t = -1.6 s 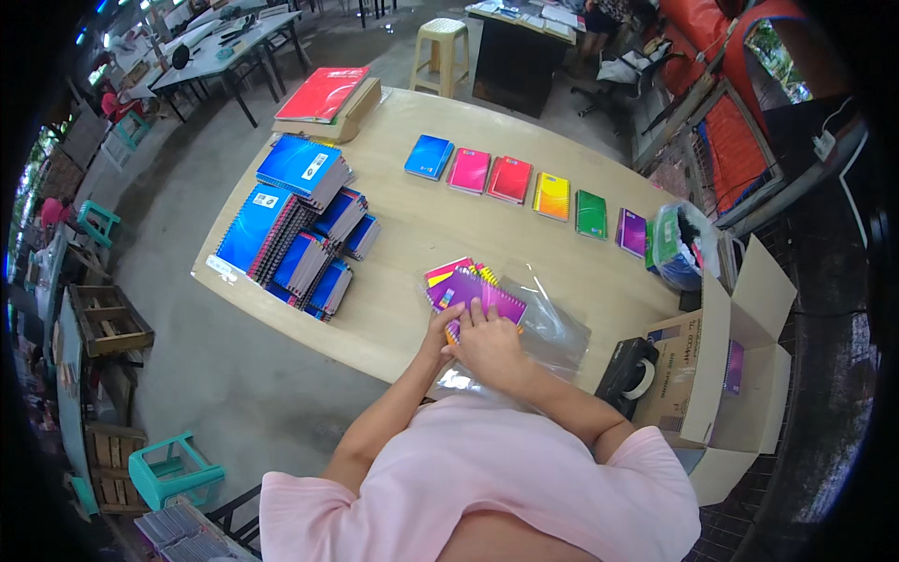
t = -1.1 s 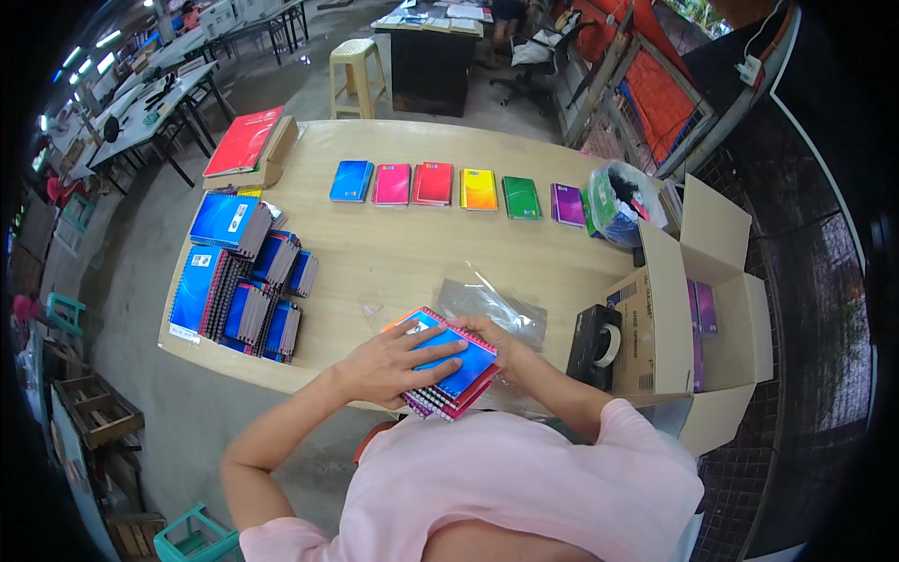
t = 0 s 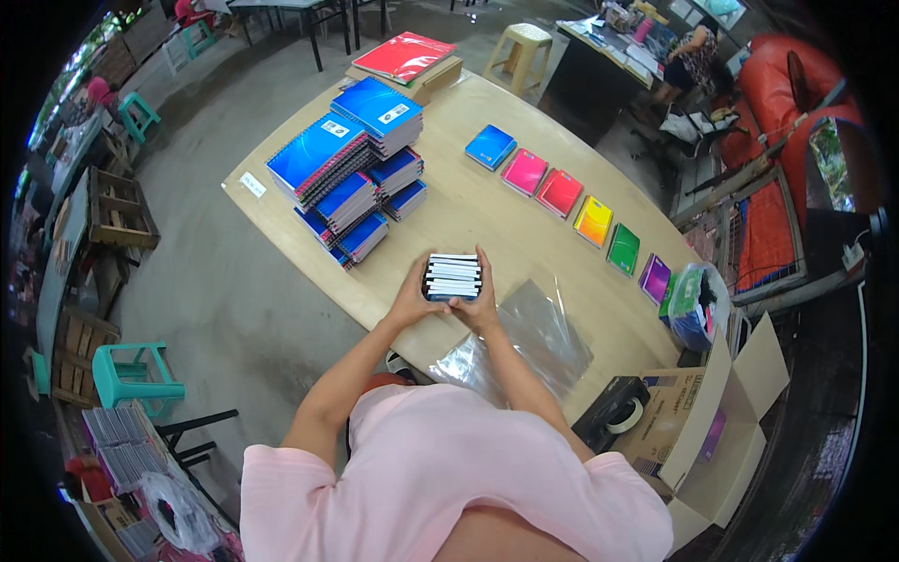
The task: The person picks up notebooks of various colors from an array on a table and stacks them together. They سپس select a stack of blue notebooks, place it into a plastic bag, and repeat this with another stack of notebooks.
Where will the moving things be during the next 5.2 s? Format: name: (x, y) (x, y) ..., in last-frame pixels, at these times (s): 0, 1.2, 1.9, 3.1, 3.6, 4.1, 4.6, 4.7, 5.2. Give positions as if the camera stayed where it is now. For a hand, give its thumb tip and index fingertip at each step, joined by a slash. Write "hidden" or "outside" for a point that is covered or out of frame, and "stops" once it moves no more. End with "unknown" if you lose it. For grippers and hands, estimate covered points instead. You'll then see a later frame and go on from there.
stack of spiral notebooks: (452, 277) (443, 283) (458, 260) (400, 281) (418, 246) stops
stack of spiral notebooks: hidden hidden hidden hidden hidden hidden (475, 175) (479, 178) (504, 200)
pink spiral notebook: (524, 171) (524, 171) (524, 171) (524, 171) (524, 171) (524, 171) (524, 171) (533, 169) (506, 198)
left hand: (456, 308)/(435, 256) (447, 309)/(437, 266) (451, 280)/(425, 245) (388, 288)/(374, 296) (495, 193)/(481, 179) (481, 148)/(468, 135) (469, 159)/(474, 160) (466, 159)/(477, 163) (495, 182)/(504, 185)
right hand: (447, 301)/(480, 248) (433, 321)/(466, 251) (454, 258)/(473, 242) (395, 271)/(418, 251) (748, 246)/(795, 141) (532, 249)/(535, 240) (526, 175)/(546, 180) (529, 170)/(547, 177) (570, 209)/(580, 215)

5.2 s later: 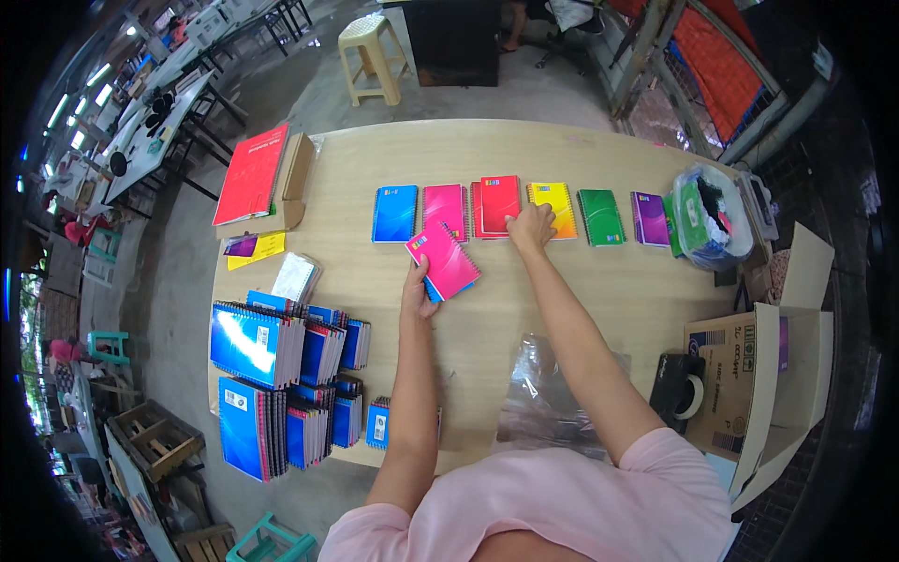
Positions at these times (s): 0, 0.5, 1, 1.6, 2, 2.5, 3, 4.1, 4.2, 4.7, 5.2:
stack of spiral notebooks: (442, 263) (487, 295) (485, 284) (492, 286) (495, 282) (467, 313) (419, 318) (457, 317) (455, 319) (429, 325) (450, 321)
red spiral notebook: (500, 204) (489, 296) (483, 284) hidden hidden hidden hidden hidden hidden hidden hidden
yellow spiral notebook: (553, 208) (553, 208) (566, 204) (491, 283) (494, 279) hidden hidden hidden hidden hidden hidden
green spiral notebook: (601, 218) (601, 218) (601, 218) (594, 213) (575, 222) (462, 318) (414, 322) hidden hidden hidden hidden
blue spiral notebook: (395, 214) (395, 214) (395, 214) (395, 214) (395, 214) (395, 214) (392, 214) (462, 322) (454, 323) (429, 328) hidden
pink spiral notebook: (444, 207) (444, 207) (444, 207) (444, 207) (444, 207) (444, 207) (444, 207) (444, 207) (444, 207) (433, 218) (447, 324)
left hand: (420, 255)/(432, 244) (462, 276)/(481, 271) (473, 275)/(479, 264) (485, 287)/(484, 268) (491, 281)/(488, 261) (457, 313)/(461, 301) (411, 319)/(415, 307) (443, 308)/(456, 302) (444, 312)/(451, 304) (423, 313)/(427, 307) (440, 324)/(448, 309)
right hand: (515, 215)/(530, 212) (478, 248)/(479, 234) (569, 210)/(579, 205) (586, 234)/(599, 215) (600, 242)/(600, 218) (494, 267)/(494, 258) (404, 229)/(397, 219) (474, 310)/(474, 304) (479, 261)/(477, 252) (455, 231)/(445, 217) (483, 327)/(481, 324)

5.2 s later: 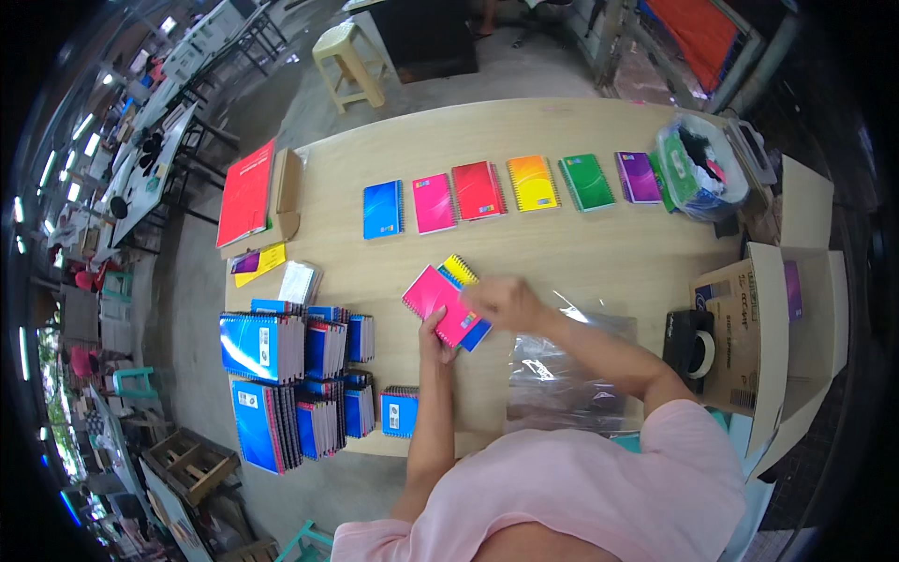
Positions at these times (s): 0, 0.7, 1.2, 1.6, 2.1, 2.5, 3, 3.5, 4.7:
stack of spiral notebooks: (448, 303) (472, 313) (467, 322) (484, 303) (497, 319) (494, 321) (483, 308) (491, 319) (503, 318)
pink spiral notebook: (441, 305) (466, 314) (464, 325) (483, 306) hidden hidden hidden hidden hidden
green spiral notebook: (586, 183) (586, 183) (586, 183) (595, 172) (492, 323) (489, 325) (478, 310) hidden hidden
yellow spiral notebook: (532, 183) (532, 183) (532, 183) (532, 183) (532, 183) (533, 178) (532, 205) (475, 321) (495, 316)
purple spiral notebook: (638, 177) (638, 177) (638, 177) (638, 177) (638, 177) (638, 177) (638, 177) (638, 177) (572, 246)
left hand: (438, 307)/(445, 292) (462, 316)/(468, 302) (456, 327)/(459, 311) (481, 306)/(480, 289) (481, 319)/(493, 306) (484, 325)/(486, 310) (475, 307)/(476, 295) (469, 328)/(489, 298) (494, 322)/(497, 305)
right hand: (476, 303)/(474, 301) (536, 245)/(531, 233) (543, 223)/(545, 222) (606, 185)/(622, 182) (529, 335)/(539, 328) (524, 207)/(526, 191) (563, 224)/(562, 205) (557, 326)/(553, 320) (593, 296)/(594, 270)

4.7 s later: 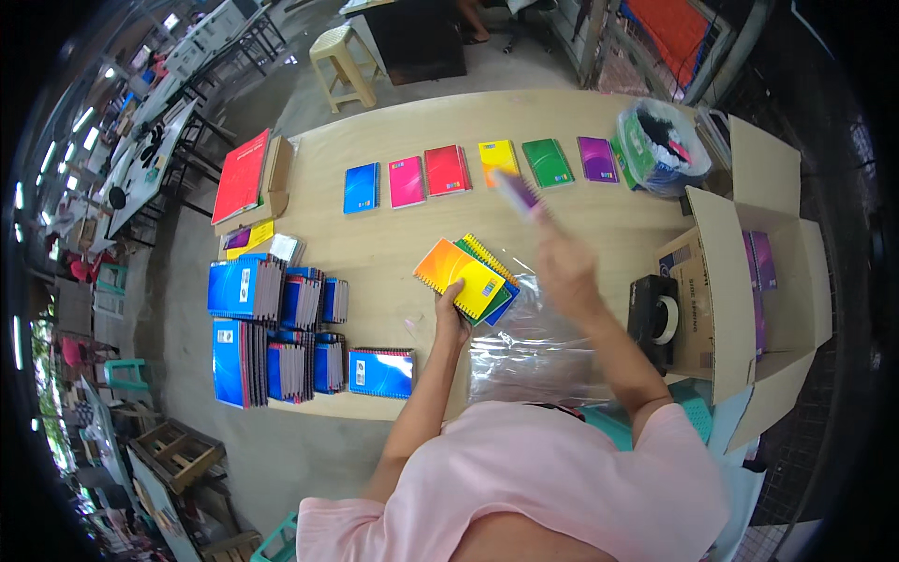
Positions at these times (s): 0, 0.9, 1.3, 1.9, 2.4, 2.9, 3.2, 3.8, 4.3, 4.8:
stack of spiral notebooks: (468, 280) (451, 288) (416, 287) (429, 288) (436, 283) (442, 291) (458, 359) (360, 378) (356, 371) (356, 371)
left hand: (458, 282)/(463, 269) (457, 319)/(421, 266) (442, 300)/(401, 268) (451, 311)/(421, 270) (450, 309)/(423, 267) (455, 317)/(432, 272) (459, 369)/(449, 321) (364, 396)/(374, 387) (371, 409)/(342, 419) (365, 224)/(355, 207)
right hand: (542, 246)/(539, 220) (471, 306)/(462, 263) (432, 301)/(429, 244) (445, 303)/(443, 245) (441, 303)/(453, 257) (456, 285)/(457, 247) (469, 325)/(461, 296) (359, 341)/(374, 331) (371, 322)/(380, 305) (416, 237)/(422, 238)

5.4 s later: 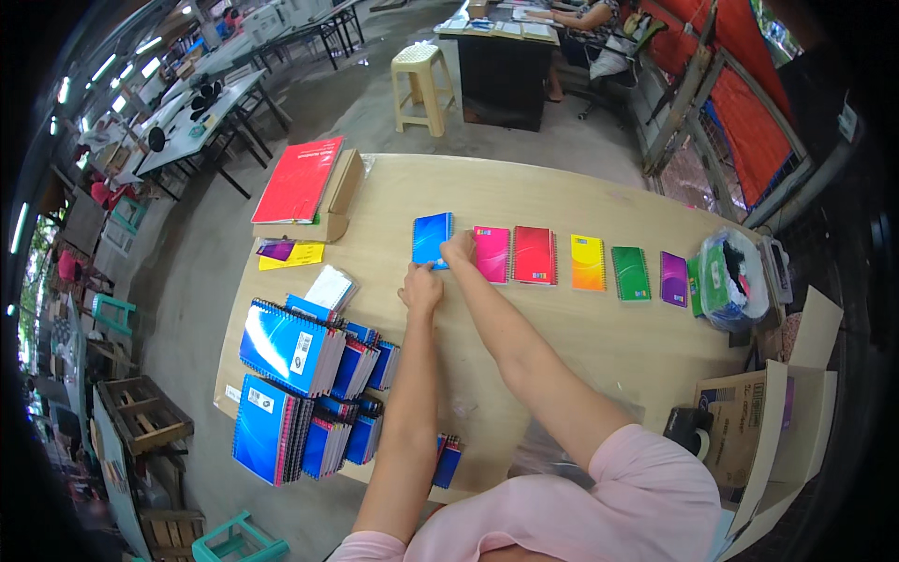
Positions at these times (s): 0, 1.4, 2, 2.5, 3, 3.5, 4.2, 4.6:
stack of spiral notebooks: (431, 240) (465, 282) (512, 318) (493, 305) (526, 323) (521, 308) (530, 324) (534, 334)
pink spiral notebook: (492, 254) (465, 279) hidden hidden hidden hidden hidden hidden
red spiral notebook: (534, 254) (531, 253) (514, 317) (491, 304) hidden hidden hidden hidden
yellow spiral notebook: (587, 263) (587, 263) (587, 263) (577, 261) (526, 311) (515, 298) hidden hidden
green spiral notebook: (631, 274) (631, 274) (631, 274) (631, 274) (631, 274) (626, 275) (527, 325) (532, 335)
purple spiral notebook: (674, 278) (674, 278) (674, 278) (674, 278) (674, 278) (674, 278) (665, 274) (585, 318)
left hand: (433, 277)/(431, 263) (449, 271)/(457, 264) (483, 287)/(500, 287) (483, 297)/(488, 291) (511, 309)/(522, 309) (501, 309)/(515, 298) (524, 324)/(528, 316) (527, 336)/(531, 323)
right hand: (451, 244)/(467, 236) (534, 255)/(558, 250) (515, 299)/(497, 284) (579, 269)/(602, 262) (515, 289)/(516, 272) (625, 274)/(648, 271) (667, 284)/(684, 296) (589, 332)/(600, 324)

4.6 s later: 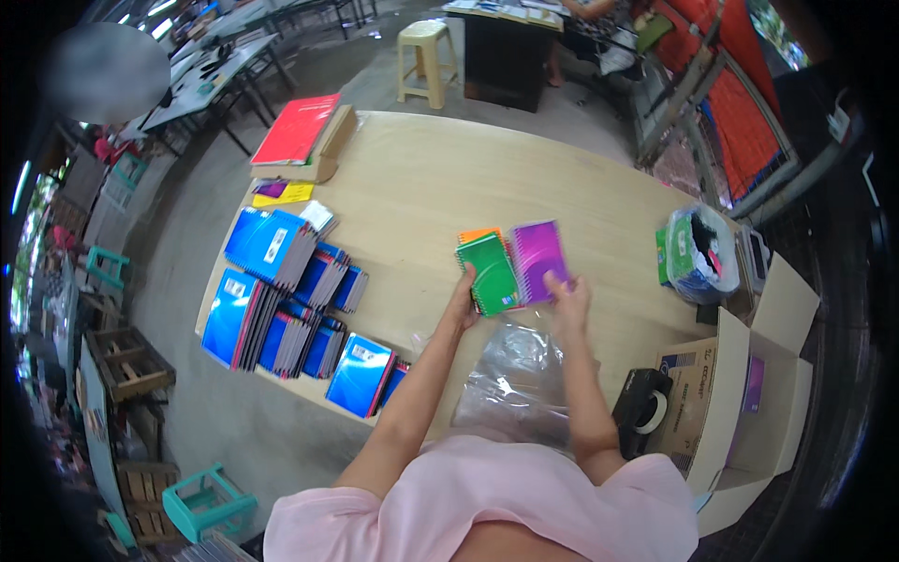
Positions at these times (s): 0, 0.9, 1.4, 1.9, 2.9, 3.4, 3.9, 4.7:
stack of spiral notebooks: (490, 273) (513, 267) (504, 265) (502, 261) (494, 257) (454, 358) (352, 365) (345, 368)
left hand: (483, 273)/(491, 265) (508, 293)/(481, 245) (506, 279)/(472, 245) (504, 292)/(479, 248) (503, 292)/(475, 259) (445, 381)/(424, 366) (351, 384)/(333, 385) (529, 427)/(559, 384)
right hand: (543, 277)/(557, 273) (516, 292)/(525, 251) (503, 285)/(515, 243) (500, 279)/(509, 251) (492, 282)/(500, 252) (449, 343)/(454, 331) (340, 363)/(369, 322) (606, 442)/(639, 449)

